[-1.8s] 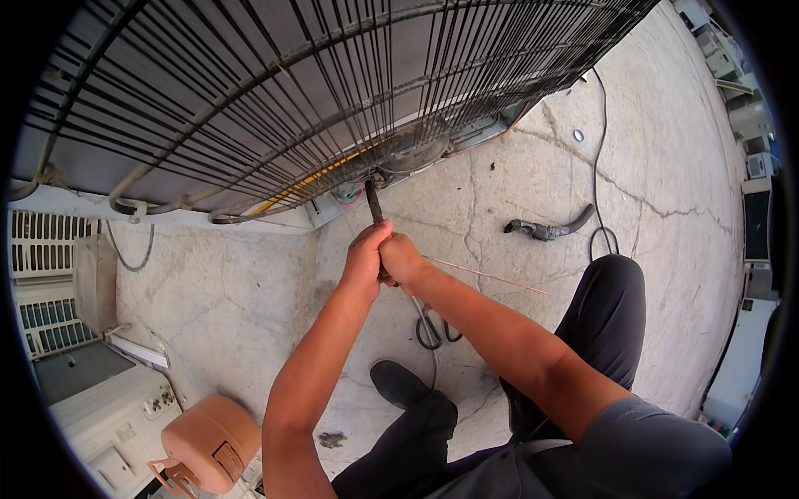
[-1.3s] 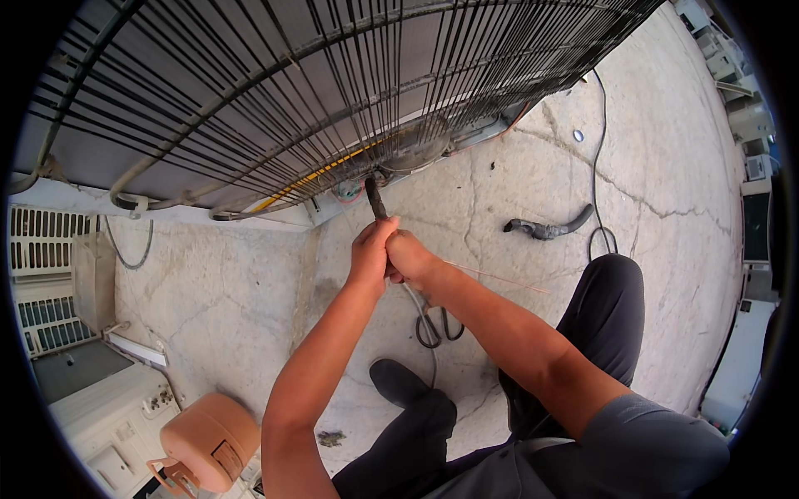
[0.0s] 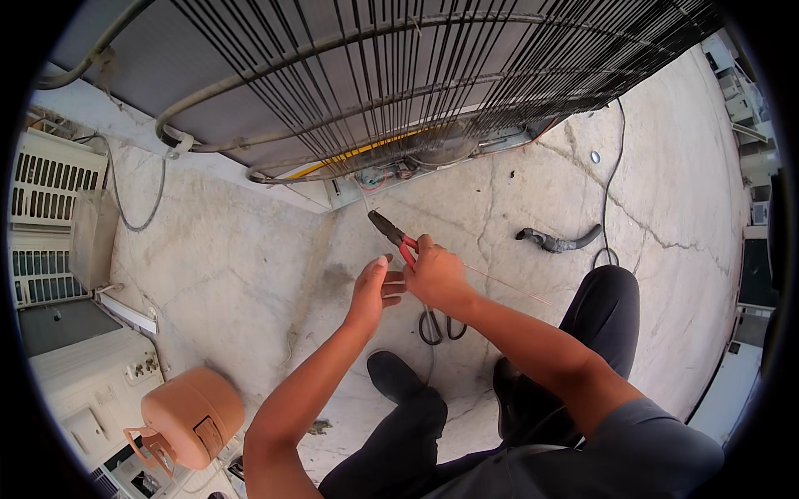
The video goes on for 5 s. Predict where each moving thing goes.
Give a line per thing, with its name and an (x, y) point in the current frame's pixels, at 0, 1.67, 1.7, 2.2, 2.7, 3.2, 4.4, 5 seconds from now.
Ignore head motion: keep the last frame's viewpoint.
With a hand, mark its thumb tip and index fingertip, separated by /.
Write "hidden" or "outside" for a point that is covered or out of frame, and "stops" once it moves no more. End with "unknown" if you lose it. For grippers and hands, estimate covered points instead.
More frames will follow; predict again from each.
red-handled pliers: (398, 238) (479, 403) (479, 403) hidden hidden hidden hidden hidden
left hand: (385, 264)/(398, 268) outside outside outside outside outside outside unknown
right hand: (411, 264)/(425, 256) (592, 422)/(597, 392) (599, 402)/(606, 370) unknown

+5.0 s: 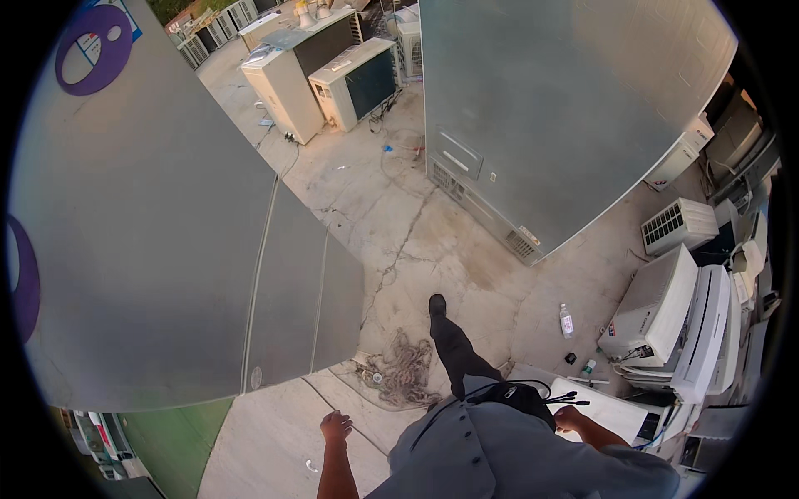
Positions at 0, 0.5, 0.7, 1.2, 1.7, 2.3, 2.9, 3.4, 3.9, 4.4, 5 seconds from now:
blue-handled brazing torch with clear hoses: hidden hidden (389, 135) (389, 135) (389, 135) (389, 135) (390, 134) (390, 115) (395, 56) (383, 17) (452, 54)
left hand: (340, 415)/(341, 414) (368, 240)/(371, 244) (361, 200)/(364, 206) (313, 165)/(314, 171) (328, 118)/(327, 120) (339, 107)/(341, 107) (340, 111)/(342, 113) (383, 75)/(389, 79) (381, 16)/(385, 18) outside (437, 5)/(439, 5)
right hand: (552, 419)/(554, 421) (507, 210)/(510, 214) (451, 167)/(454, 170) (381, 124)/(385, 128) (385, 124)/(390, 130) (382, 147)/(388, 147) (400, 128)/(401, 133) (372, 64)/(373, 71) (430, 51)/(431, 49) (498, 22)/(498, 21) (511, 37)/(508, 42)

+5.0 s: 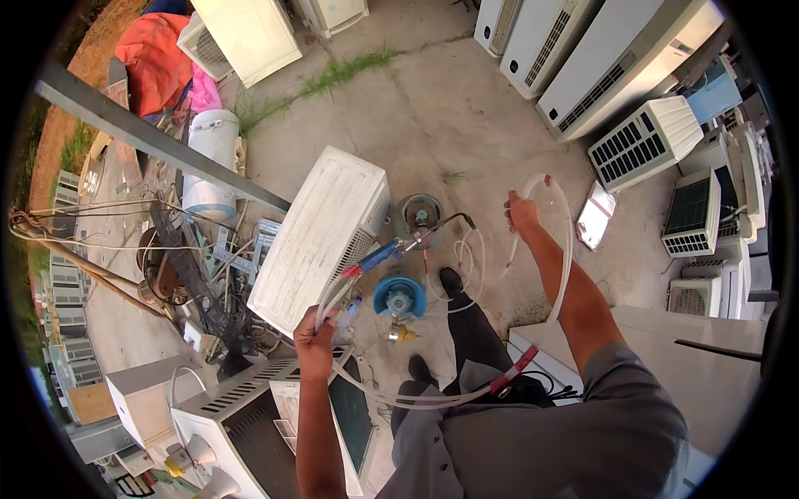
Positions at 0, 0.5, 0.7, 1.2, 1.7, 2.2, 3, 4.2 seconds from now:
blue-handled brazing torch with clear hoses: (377, 256) (373, 251) (378, 252) (374, 245) (392, 251) (373, 214) (439, 319) (479, 449)
tall blue oxygen cylinder: (399, 299) (399, 295) (399, 295) (394, 297) (395, 298) (380, 279) (404, 310) (449, 432)
squat gray-green gas cylinder: (419, 216) (417, 228) (419, 229) (444, 246) (480, 324) (457, 410) (413, 463) outside
left hand: (331, 322)/(334, 315) (383, 287)/(386, 287) (382, 290)/(383, 291) (376, 296)/(377, 297) (378, 282)/(377, 284) (359, 235)/(355, 238) (424, 310)/(420, 318) (458, 447)/(458, 453)
right hand: (509, 189)/(507, 207) (447, 212)/(448, 229) (436, 208)/(435, 225) (460, 235)/(455, 249) (513, 330)/(496, 334) (468, 440)/(462, 434) (401, 489)/(409, 486) outside

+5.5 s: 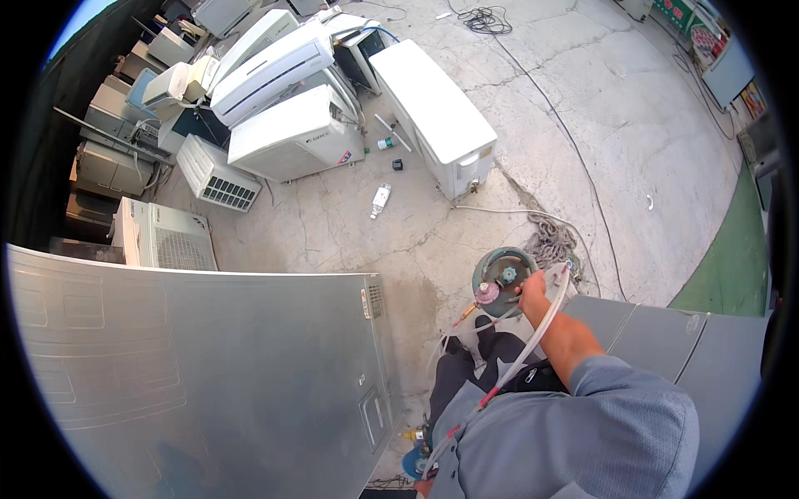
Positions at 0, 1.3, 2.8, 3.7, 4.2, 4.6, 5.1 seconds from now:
tall blue oxygen cylinder: (418, 459) (485, 213) (477, 29) outside outside outside outside
squat gray-green gas cylinder: (504, 279) (602, 161) (532, 8) outside outside outside outside
left hand: (433, 467)/(427, 466) (459, 237)/(466, 229) (466, 27)/(468, 30) outside outside outside outside
right hand: (543, 271)/(528, 278) (625, 155)/(623, 153) outside outside outside outside outside

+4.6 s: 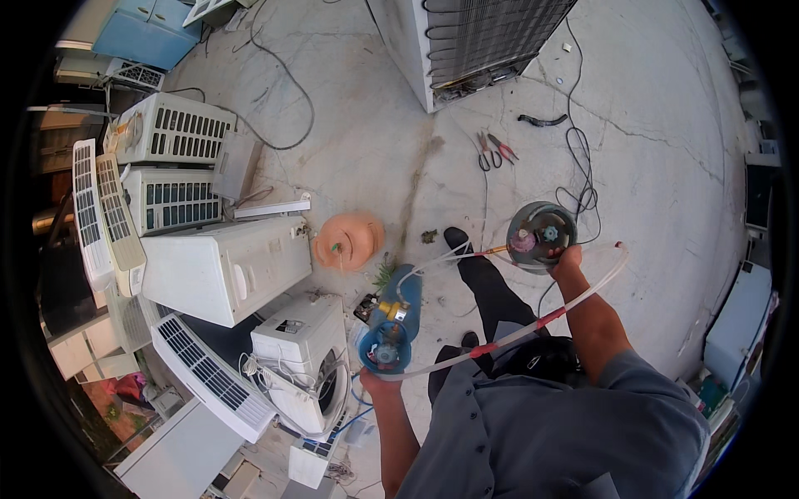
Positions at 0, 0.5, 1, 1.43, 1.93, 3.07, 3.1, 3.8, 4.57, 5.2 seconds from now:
blue-handled brazing torch with clear hoses: (357, 327) (339, 371) (337, 341) (342, 371) (351, 358) (487, 205) (495, 209) (517, 190) hidden hidden
tall blue oxygen cylinder: (393, 322) (391, 319) (385, 317) (383, 322) (385, 325) (423, 305) (423, 305) (423, 305) hidden hidden
squat gray-green gas cylinder: (541, 236) (407, 162) (338, 175) (341, 172) (341, 172) (341, 172) (341, 172) (341, 172) (341, 172) hidden
left hand: (366, 357)/(370, 353) (366, 385)/(374, 376) (365, 390)/(374, 381) (369, 385)/(378, 376) (353, 370)/(361, 361) (457, 257)/(452, 263) (463, 254)/(459, 260) (550, 226)/(546, 226) (589, 143)/(589, 147) (594, 123)/(590, 130)
right hand: (573, 246)/(565, 246) (424, 145)/(421, 155) (337, 136)/(341, 150) (402, 142)/(415, 148) (561, 209)/(568, 211) (678, 217)/(677, 225) (681, 221)/(680, 229) (700, 242)/(697, 249) (696, 236)/(693, 242) (682, 193)/(681, 193)

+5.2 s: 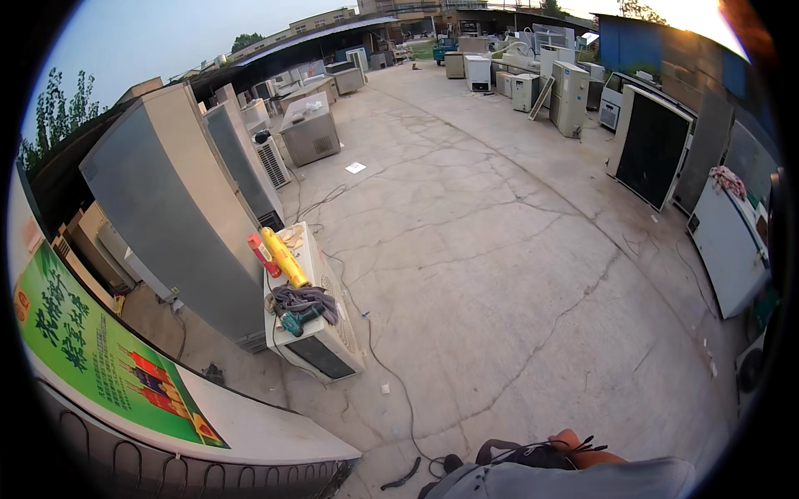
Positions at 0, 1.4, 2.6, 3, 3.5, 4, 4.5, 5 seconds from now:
left hand: outside (364, 310)/(369, 315) (308, 238)/(311, 239) (275, 205)/(276, 208) (281, 183)/(282, 186) (271, 158)/(271, 161) (247, 173)/(248, 174) (226, 185)/(228, 188)
right hand: (551, 446)/(551, 445) (470, 241)/(474, 246) (359, 165)/(363, 168) (367, 173)/(368, 174) (333, 135)/(336, 137) (278, 133)/(280, 135) (258, 140)/(258, 137) (260, 139)/(260, 136)

